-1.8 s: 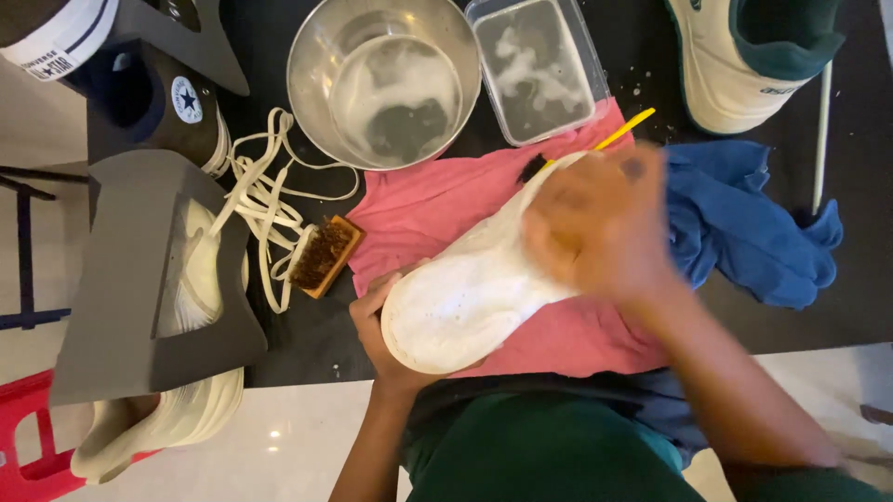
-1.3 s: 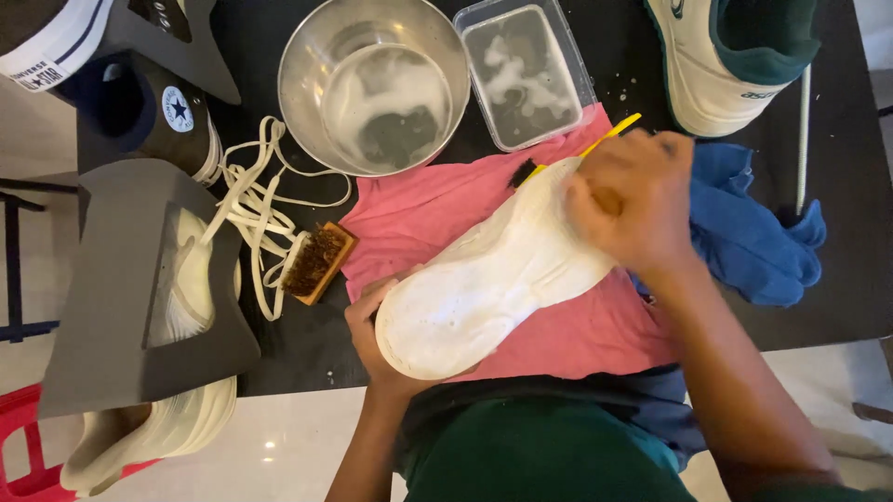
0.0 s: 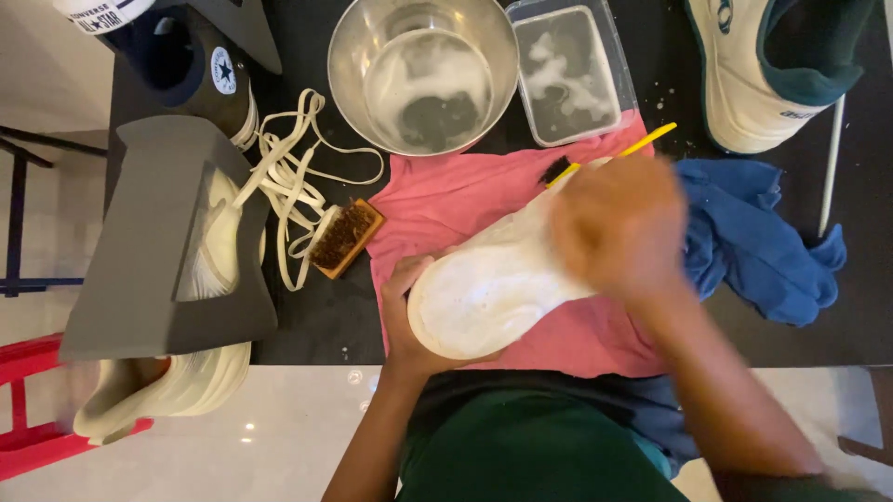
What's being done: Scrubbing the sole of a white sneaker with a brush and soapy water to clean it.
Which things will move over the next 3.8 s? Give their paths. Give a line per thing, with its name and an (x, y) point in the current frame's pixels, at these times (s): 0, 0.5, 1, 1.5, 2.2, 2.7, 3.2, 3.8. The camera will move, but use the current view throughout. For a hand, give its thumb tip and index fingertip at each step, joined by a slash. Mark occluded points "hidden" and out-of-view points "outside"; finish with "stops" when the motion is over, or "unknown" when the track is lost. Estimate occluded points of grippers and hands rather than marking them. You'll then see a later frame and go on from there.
wooden scrub brush with blue bristles: (597, 226) (579, 266) (563, 277) (586, 257) (570, 290) (579, 303) (588, 271) (591, 269)
left hand: (501, 354)/(425, 263) (513, 347)/(428, 266) (509, 348)/(429, 266) (503, 344)/(430, 268) (499, 347)/(447, 289) (501, 343)/(446, 294) (498, 355)/(446, 293) (500, 355)/(449, 303)
right hand: (554, 198)/(574, 223) (532, 240)/(554, 274) (508, 258)/(533, 286) (529, 236)/(550, 264) (523, 256)/(550, 297) (519, 283)/(544, 314) (536, 247)/(566, 279) (559, 233)/(577, 274)

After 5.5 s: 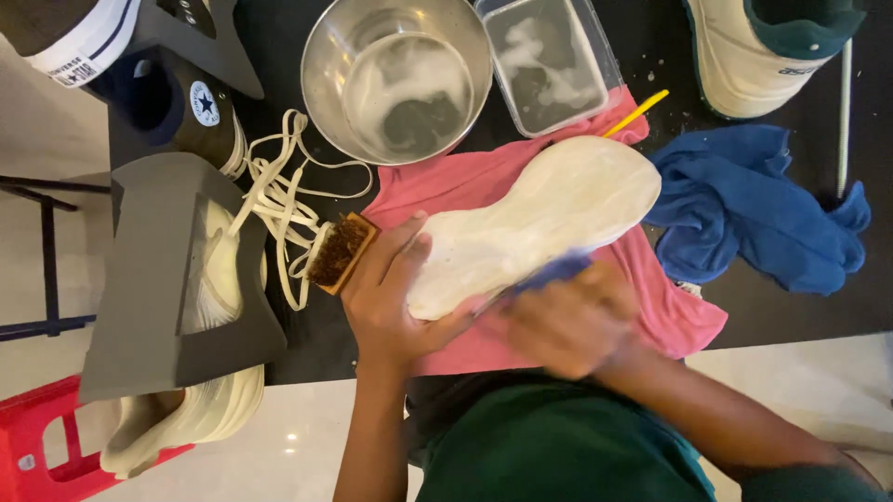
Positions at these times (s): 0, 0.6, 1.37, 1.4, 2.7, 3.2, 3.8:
white sneaker with soapy sole: (530, 231) (535, 247) (534, 257) (538, 260) (541, 262) (540, 249) (531, 255)
wooden scrub brush with blue bristles: (553, 284) (581, 300) (561, 303) (573, 302) (654, 242) (575, 293) (622, 206)
left hand: (485, 293)/(432, 243) (517, 321)/(443, 268) (517, 362)/(448, 277) (517, 363)/(448, 277) (517, 335)/(455, 273) (489, 314)/(450, 270) (498, 336)/(460, 260)
right hand: (510, 323)/(513, 321) (560, 297)/(563, 318) (490, 292)/(525, 322) (530, 268)/(557, 305) (613, 210)/(629, 259) (534, 272)/(569, 308) (580, 187)/(600, 225)

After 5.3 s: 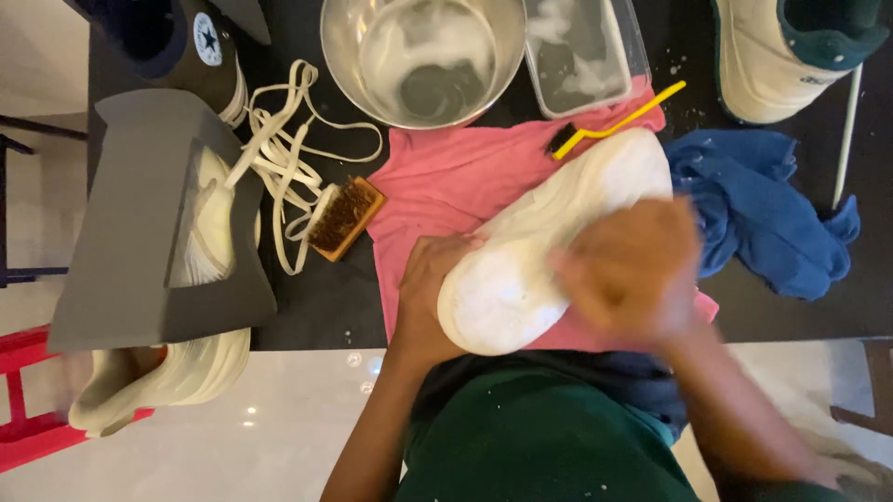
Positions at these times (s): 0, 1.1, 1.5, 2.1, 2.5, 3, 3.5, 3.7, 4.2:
wooden scrub brush with blue bristles: (614, 271) (651, 276) (547, 296) (570, 249) (554, 271) (649, 253) (660, 215) (611, 250) (656, 181)
left hand: (514, 320)/(476, 248) (509, 323)/(473, 245) (489, 291)/(468, 239) (504, 305)/(473, 248) (498, 301)/(467, 243) (508, 311)/(473, 247) stops
right hand: (556, 241)/(598, 285) (600, 241)/(612, 274) (472, 279)/(508, 313) (509, 241)/(537, 267) (492, 270)/(521, 293) (586, 234)/(611, 270) (619, 182)/(633, 222) (561, 235)/(574, 262) (613, 158)/(658, 222)

